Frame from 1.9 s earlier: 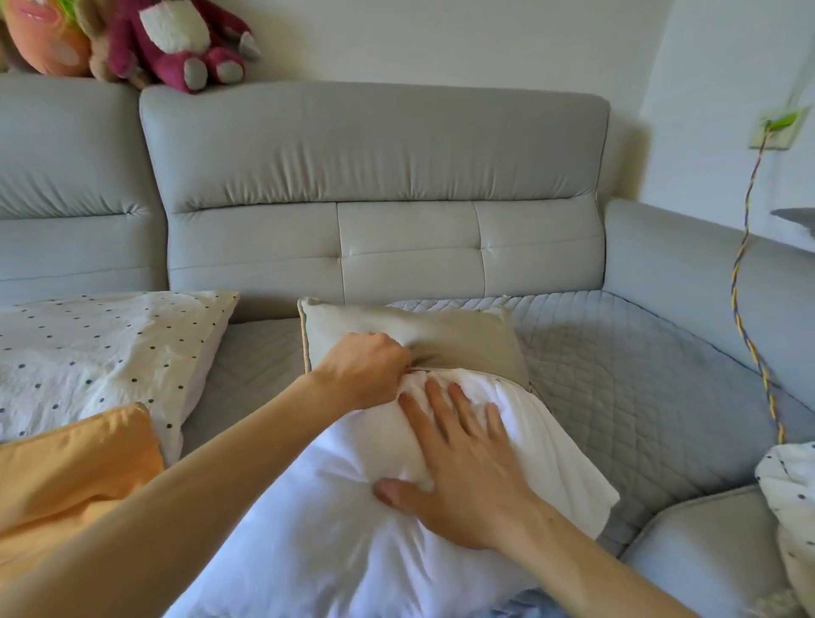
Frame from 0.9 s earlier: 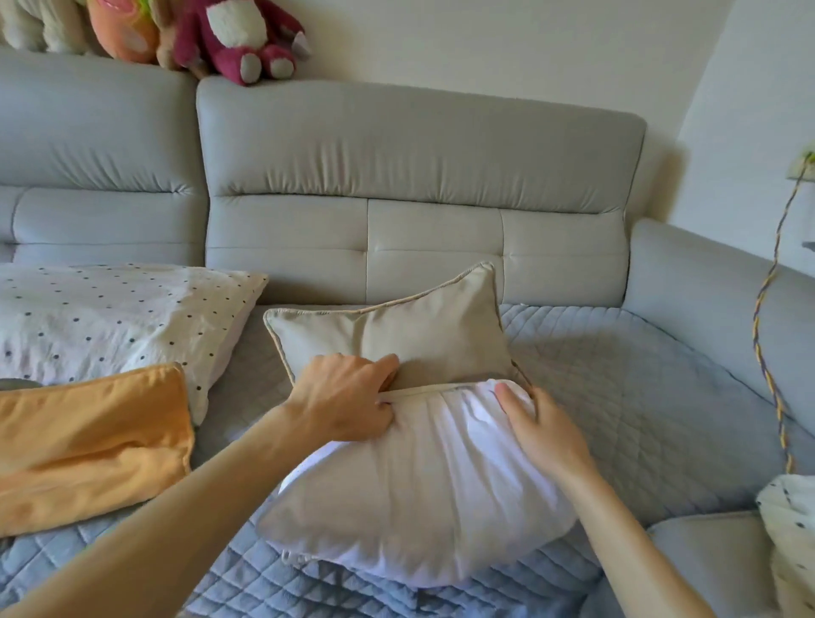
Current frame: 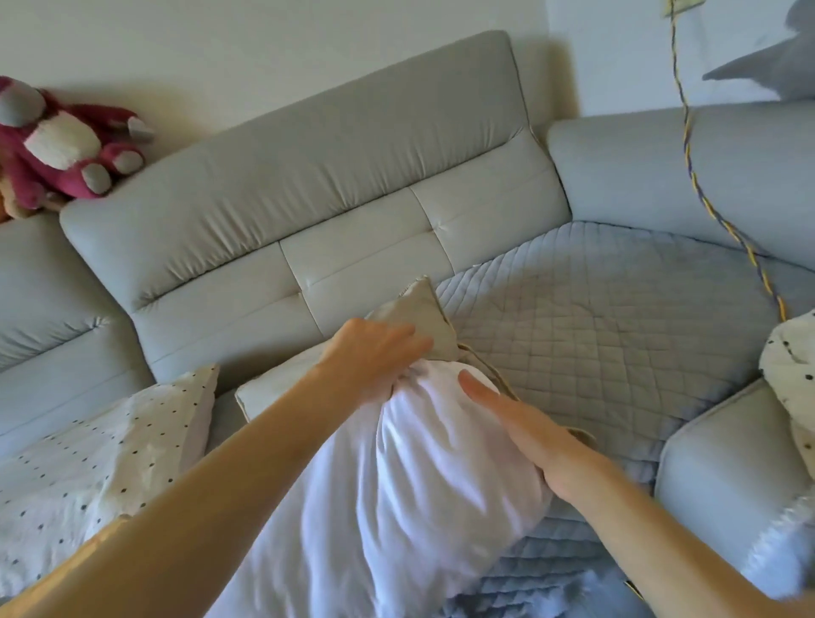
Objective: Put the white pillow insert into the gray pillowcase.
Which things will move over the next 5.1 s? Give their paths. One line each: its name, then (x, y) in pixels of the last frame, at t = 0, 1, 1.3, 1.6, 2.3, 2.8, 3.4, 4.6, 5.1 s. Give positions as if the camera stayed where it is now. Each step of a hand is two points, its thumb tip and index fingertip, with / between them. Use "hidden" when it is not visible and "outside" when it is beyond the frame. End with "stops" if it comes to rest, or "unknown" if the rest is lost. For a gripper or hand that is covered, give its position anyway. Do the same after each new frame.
white pillow insert: (401, 491) (367, 484) (332, 489) (356, 462) (345, 529) (352, 554) (357, 537) (391, 498) (384, 484)
gray pillowcase with orange back: (388, 344) (447, 373) (382, 337) (363, 342) (290, 392) (284, 409) (307, 396) (354, 387) (379, 340)
left hand: (396, 366)/(415, 350) (405, 338)/(406, 339) (409, 357)/(403, 358) (380, 363)/(372, 354) (389, 438)/(386, 441) (392, 452)/(387, 460) (407, 453)/(400, 455) (236, 362)/(252, 377) unknown
right hand: (452, 378)/(459, 393) (414, 378)/(427, 370) (392, 386)/(392, 372) (383, 375)/(391, 357) (342, 286)/(349, 281) (296, 316)/(313, 308) (361, 253)/(371, 266) (392, 300)/(399, 313) (434, 310)/(475, 285)

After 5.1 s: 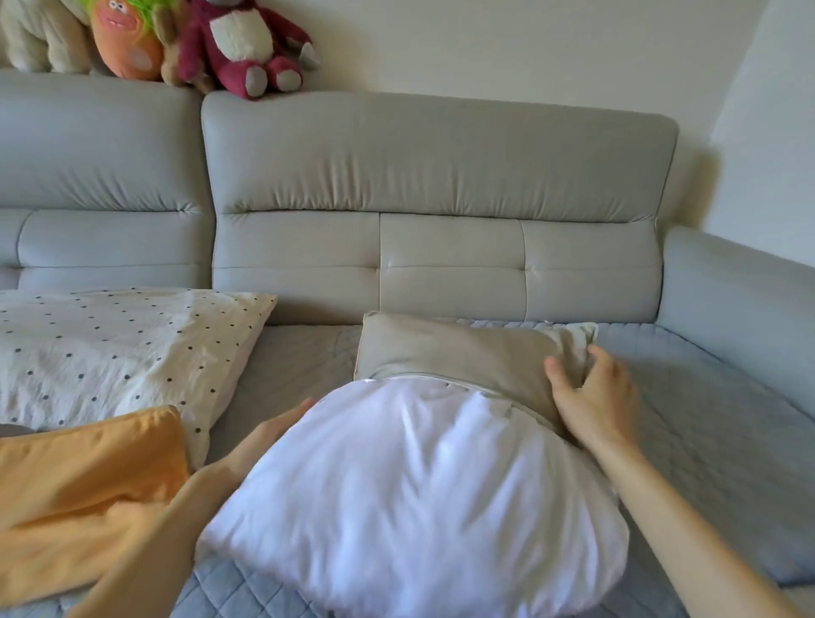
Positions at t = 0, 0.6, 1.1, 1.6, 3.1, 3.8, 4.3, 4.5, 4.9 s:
white pillow insert: (420, 497) (582, 434) (718, 506) (593, 469) (577, 434) (493, 474) (469, 483) (484, 472) (474, 472)
gray pillowcase with orange back: (471, 357) (479, 399) (581, 373) (491, 377) (447, 384) (476, 347) (455, 343) (417, 351) (414, 349)
right hand: (550, 357)/(592, 351) (594, 429)/(616, 360) (674, 420)/(700, 314) (502, 398)/(503, 388) (491, 406)/(480, 383) (505, 442)/(518, 376) (432, 462)/(441, 395) (462, 418)/(458, 403) (499, 433)/(493, 400)

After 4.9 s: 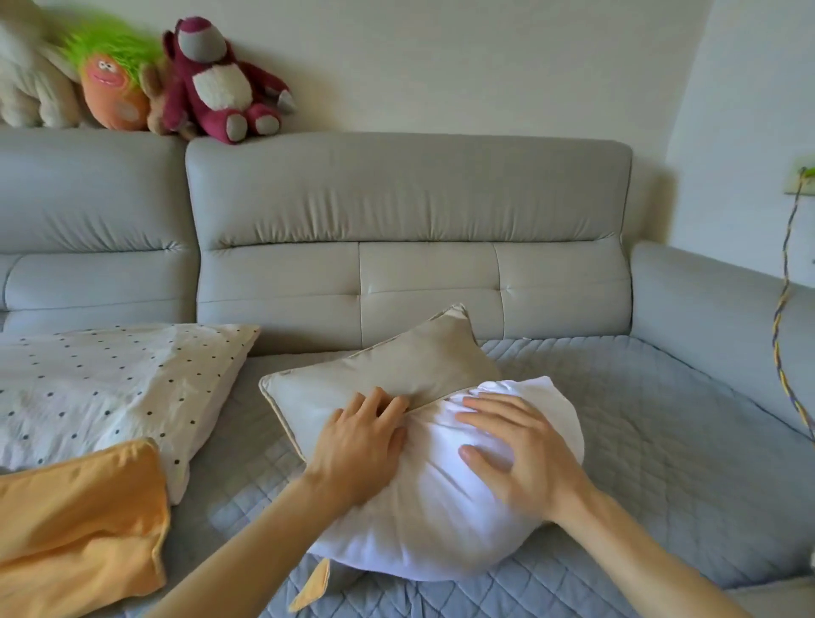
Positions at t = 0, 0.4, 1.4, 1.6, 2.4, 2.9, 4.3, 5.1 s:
white pillow insert: (439, 484) (433, 443) (444, 442) (449, 453) (384, 367) (462, 314) (480, 305) (375, 353)
gray pillowcase with orange back: (382, 370) (364, 377) (459, 554) (466, 561) (412, 466) (436, 443) (476, 438) (462, 448)
left hand: (401, 426)/(401, 410) (329, 470)/(301, 436) (422, 495)/(420, 508) (415, 498)/(419, 502) (345, 473)/(333, 476) (388, 463)/(409, 418) (525, 429)/(513, 428) (443, 443)/(428, 440)
right hand: (462, 445)/(456, 414) (486, 503)/(523, 382) (475, 526)/(516, 424) (537, 576)/(535, 462) (420, 391)/(389, 330) (479, 396)/(489, 337) (498, 368)/(522, 340) (412, 407)/(414, 408)

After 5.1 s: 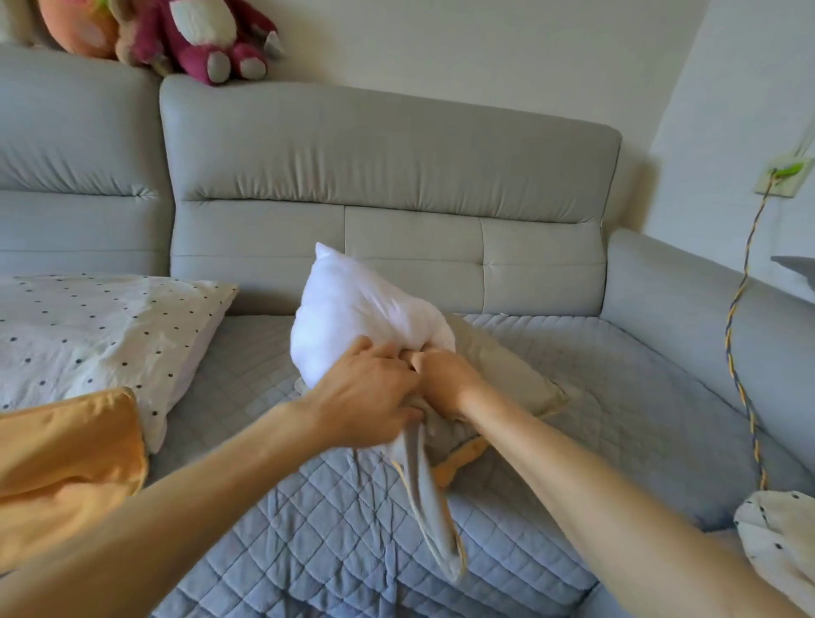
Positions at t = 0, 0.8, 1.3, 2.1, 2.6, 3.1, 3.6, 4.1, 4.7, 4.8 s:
white pillow insert: (363, 316) (351, 325) (402, 349) (494, 355) (517, 390) (509, 403) (386, 404) (337, 373) (356, 344) (357, 338)
gray pillowcase with orange back: (446, 408) (424, 428) (429, 474) (431, 455) (424, 471) (418, 486) (367, 400) (364, 366) (380, 355) (381, 349)
left hand: (429, 402)/(412, 400) (379, 406)/(375, 402) (321, 400)/(311, 388) (409, 328)/(402, 337) (417, 365)/(414, 357) (405, 396)/(398, 408) (371, 303)/(355, 330) (319, 294)/(291, 320) (316, 307)/(291, 313) (328, 317)/(302, 315)
right hand: (397, 370)/(398, 371) (392, 415)/(390, 438) (437, 490)/(452, 490) (493, 315)/(504, 256) (531, 359)/(549, 301) (526, 383)/(537, 312) (365, 412)/(356, 372) (307, 379)/(315, 308) (305, 367)/(297, 341) (328, 371)/(313, 350)

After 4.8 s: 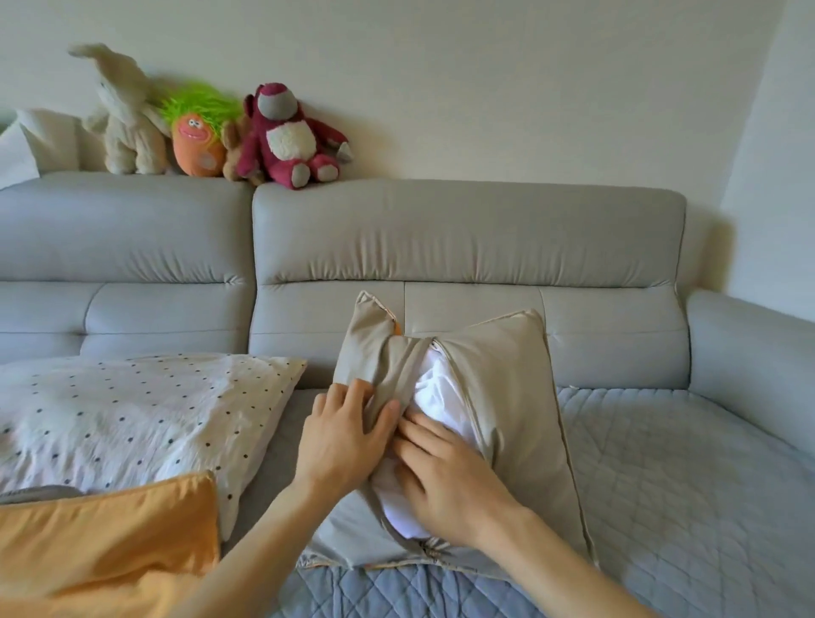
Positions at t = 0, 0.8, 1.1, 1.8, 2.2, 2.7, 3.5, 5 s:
white pillow insert: (427, 427) (432, 437) (433, 458) (388, 483) (372, 482) (402, 512) outside (480, 599)
gray pillowcase with orange back: (452, 440) (458, 529) (445, 570) (451, 519) (445, 535) (472, 548) outside outside
left hand: (398, 405)/(372, 401) (414, 372)/(437, 357) (420, 444)/(430, 414) (388, 413)/(391, 380) (369, 405)/(384, 393) (414, 390)/(423, 383) (537, 485)/(529, 472) (536, 472)/(520, 477)
right hand: (398, 463)/(383, 438) (542, 595)/outside (571, 467)/(575, 479) (428, 446)/(420, 423) (402, 502)/(413, 454) (435, 525)/(450, 525) (542, 514)/(542, 508) (503, 470)/(513, 438)

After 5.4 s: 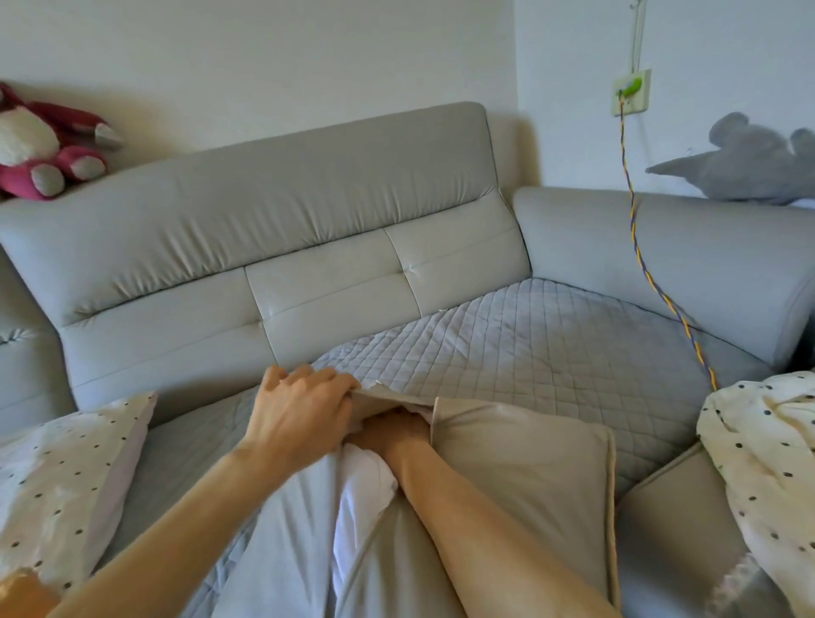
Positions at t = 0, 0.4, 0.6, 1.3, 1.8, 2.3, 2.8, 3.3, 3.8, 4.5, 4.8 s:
white pillow insert: (360, 497) (367, 500) (370, 496) (444, 603) (494, 597) (433, 436) (398, 483) (354, 439) (336, 434) (441, 433) (434, 436)
gray pillowcase with orange back: (427, 510) (424, 525) (429, 518) (413, 544) (428, 540) (446, 506) (417, 526) (395, 526) (391, 538) (385, 523) (379, 529)
left hand: (346, 397)/(343, 400) (362, 390)/(352, 392) (349, 405)/(346, 407) (354, 430)/(367, 450) (387, 403)/(367, 434) (312, 457)/(281, 439) (347, 490)/(330, 449) (286, 401)/(293, 393) (291, 366)/(291, 367) (301, 374)/(295, 379) (302, 361)/(297, 364)
right hand: (352, 427)/(362, 394) (356, 433)/(368, 391) (354, 419)/(362, 415) (366, 434)/(398, 417) (393, 396)/(420, 419) (497, 341)/(508, 367) (398, 492)/(391, 493) (344, 483)/(353, 473) (313, 442)/(328, 440) (336, 403)/(342, 399) (313, 415)/(335, 391)

